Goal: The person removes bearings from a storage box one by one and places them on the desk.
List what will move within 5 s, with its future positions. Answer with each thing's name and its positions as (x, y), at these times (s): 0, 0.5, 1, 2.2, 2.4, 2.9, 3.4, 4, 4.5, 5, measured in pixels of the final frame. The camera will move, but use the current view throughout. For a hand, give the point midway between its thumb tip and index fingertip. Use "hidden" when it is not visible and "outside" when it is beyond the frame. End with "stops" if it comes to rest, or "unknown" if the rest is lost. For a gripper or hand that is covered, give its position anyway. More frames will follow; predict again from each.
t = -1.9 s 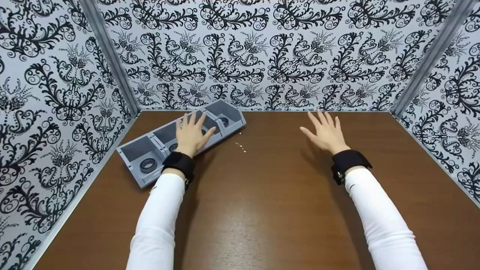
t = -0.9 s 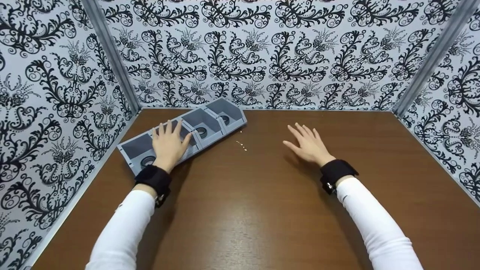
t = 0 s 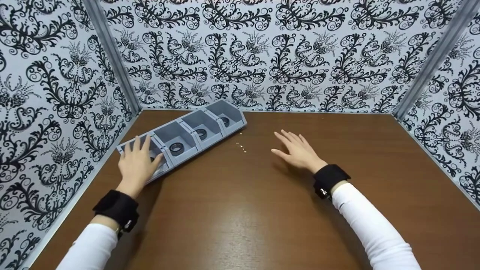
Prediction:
gray four-compartment storage box: (185, 142) (185, 142) (185, 142) (185, 142) (185, 142) (186, 144) (189, 145) (193, 148) (198, 150) (203, 153)
black and steel ring bearing: (224, 121) (224, 121) (224, 121) (223, 121) (223, 122) (226, 124) (230, 128) (237, 132) (242, 137) (248, 141)
left hand: (156, 148) (142, 156) (131, 168) (133, 170) (132, 170) (131, 172) (132, 169) (134, 170) (137, 170) (140, 173)

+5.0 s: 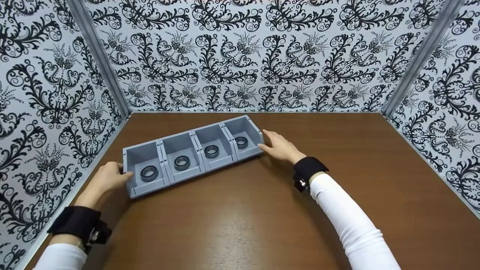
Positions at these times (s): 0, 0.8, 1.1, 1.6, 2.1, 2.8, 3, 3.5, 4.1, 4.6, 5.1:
gray four-compartment storage box: (196, 155) (204, 160) (206, 160) (210, 159) (217, 157) (226, 155) (229, 154) (236, 154) (244, 154) (250, 155) (255, 155)
black and steel ring bearing: (241, 143) (252, 151) (254, 151) (257, 151) (264, 151) (273, 152) (275, 152) (283, 153) (291, 155) (296, 157) (301, 158)
left hand: (132, 178) (139, 178) (141, 177) (145, 175) (152, 171) (164, 165) (166, 164) (175, 161) (182, 160) (187, 160) (189, 160)
right hand: (263, 139) (267, 145) (270, 146) (274, 146) (279, 148) (290, 149) (293, 150) (301, 151) (309, 153) (314, 154) (319, 155)

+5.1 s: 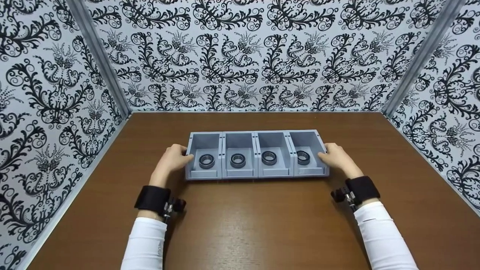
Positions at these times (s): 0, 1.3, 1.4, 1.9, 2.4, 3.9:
right hand: (321, 155) (327, 157) (327, 157) (327, 157) (328, 155) (311, 155)

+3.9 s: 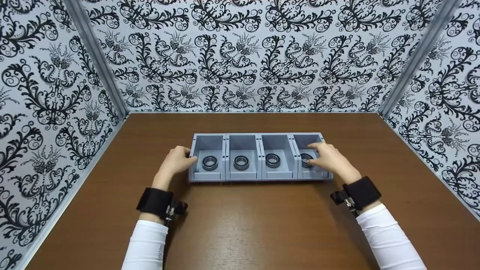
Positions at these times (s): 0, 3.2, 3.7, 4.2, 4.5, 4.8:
black and steel ring bearing: (306, 160) (306, 156) (307, 154) (307, 151) stops

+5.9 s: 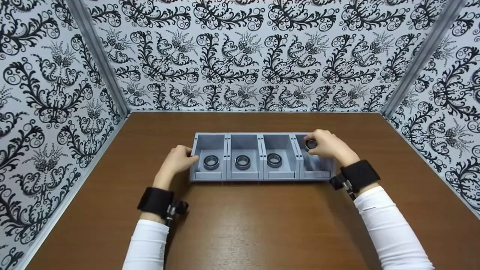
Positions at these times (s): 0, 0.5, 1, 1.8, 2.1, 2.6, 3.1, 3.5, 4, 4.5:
black and steel ring bearing: (311, 144) (312, 144) (315, 145) (317, 148) (318, 150) (319, 154) (320, 158) (321, 162) (322, 169) (322, 178)
right hand: (309, 148) (309, 148) (311, 148) (314, 152) (315, 153) (317, 156) (316, 160) (317, 165) (318, 171) (318, 180)

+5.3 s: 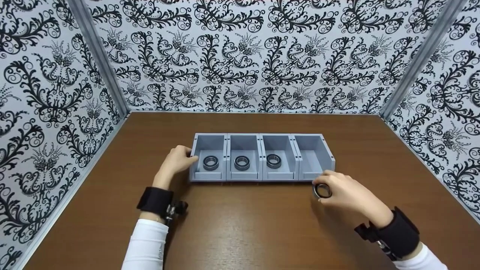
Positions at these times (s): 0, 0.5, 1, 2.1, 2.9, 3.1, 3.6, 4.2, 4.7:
black and steel ring bearing: (323, 191) (323, 198) (322, 205) (323, 213) stops
right hand: (318, 194) (318, 204) (317, 210) (318, 219) (318, 220) (317, 220) (317, 219) (317, 212) (314, 200)

